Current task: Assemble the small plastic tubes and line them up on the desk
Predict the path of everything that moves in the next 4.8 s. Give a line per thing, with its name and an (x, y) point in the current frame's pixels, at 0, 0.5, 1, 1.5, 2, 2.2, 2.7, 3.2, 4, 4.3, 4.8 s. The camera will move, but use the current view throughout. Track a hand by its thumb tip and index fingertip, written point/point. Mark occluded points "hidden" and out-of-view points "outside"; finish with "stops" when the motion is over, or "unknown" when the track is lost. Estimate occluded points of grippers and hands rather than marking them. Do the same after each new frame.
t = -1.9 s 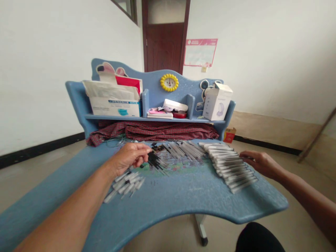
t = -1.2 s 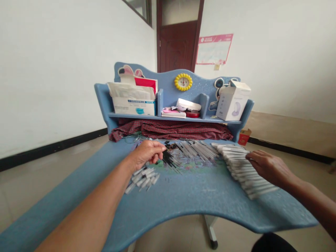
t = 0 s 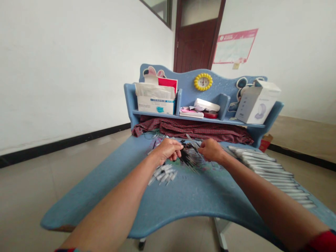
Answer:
translucent gray pen barrel: (193, 142) (175, 141) (171, 139) (169, 140) (172, 142) (172, 141) (163, 130) (164, 131) (170, 135) (173, 136) (176, 139)
thin black pen refill: hidden hidden hidden (192, 162) (187, 157) (184, 146) hidden hidden hidden hidden hidden
left hand: (184, 148)/(183, 151) (180, 139)/(176, 143) (175, 137)/(172, 141) (172, 137)/(171, 142) (177, 140)/(175, 145) (177, 139)/(176, 144) (162, 129)/(163, 130) (163, 129)/(163, 131) (171, 134)/(172, 137) (174, 136)/(175, 139) (178, 137)/(179, 142)
right hand: (201, 151)/(201, 155) (196, 151)/(198, 153) (203, 158)/(205, 163) (205, 171)/(205, 176) (200, 166)/(200, 171) (191, 152)/(192, 157) (189, 142)/(191, 145) (194, 149)/(192, 148) (190, 149)/(185, 148) (189, 150)/(188, 144) (189, 150)/(189, 147)

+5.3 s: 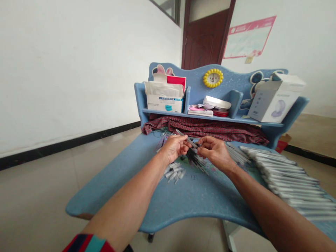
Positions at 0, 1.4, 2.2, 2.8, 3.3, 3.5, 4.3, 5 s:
translucent gray pen barrel: (186, 138) (185, 137) (185, 137) (185, 138) (185, 138) (185, 138) (188, 138) (194, 137)
left hand: (188, 137)/(189, 142) (187, 137)/(187, 140) (187, 137)/(187, 141) (187, 137)/(187, 141) (187, 137)/(187, 141) (188, 137)/(187, 141) (192, 139)/(191, 142) (180, 149)/(182, 151)
right hand: (198, 151)/(198, 145) (196, 145)/(196, 151) (195, 146)/(197, 152) (196, 146)/(196, 152) (195, 146)/(196, 153) (195, 147)/(196, 152) (196, 146)/(197, 152) (200, 144)/(202, 150)

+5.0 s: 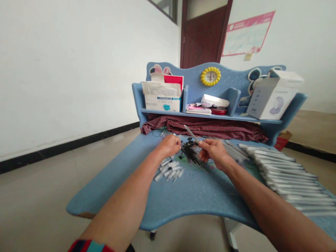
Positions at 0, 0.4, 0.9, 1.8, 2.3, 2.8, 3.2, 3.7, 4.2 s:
translucent gray pen barrel: (192, 136) (191, 138) (190, 139) (185, 144) (184, 143) (185, 146) (186, 146) (188, 142) (203, 145)
small translucent pen cap: hidden hidden (175, 148) (172, 135) (174, 136) (176, 138) (177, 139) (182, 138) (193, 143)
left hand: (178, 148)/(180, 150) (173, 155)/(172, 155) (175, 147)/(175, 148) (172, 136)/(171, 136) (175, 133)/(174, 135) (178, 134)/(176, 136) (179, 135)/(177, 137) (184, 134)/(182, 137) (186, 133)/(187, 139)
right hand: (198, 142)/(201, 149) (197, 144)/(199, 151) (196, 145)/(200, 151) (194, 150)/(197, 154) (191, 151)/(192, 155) (191, 153)/(191, 156) (193, 153)/(193, 153) (194, 147)/(194, 147) (215, 149)/(213, 149)

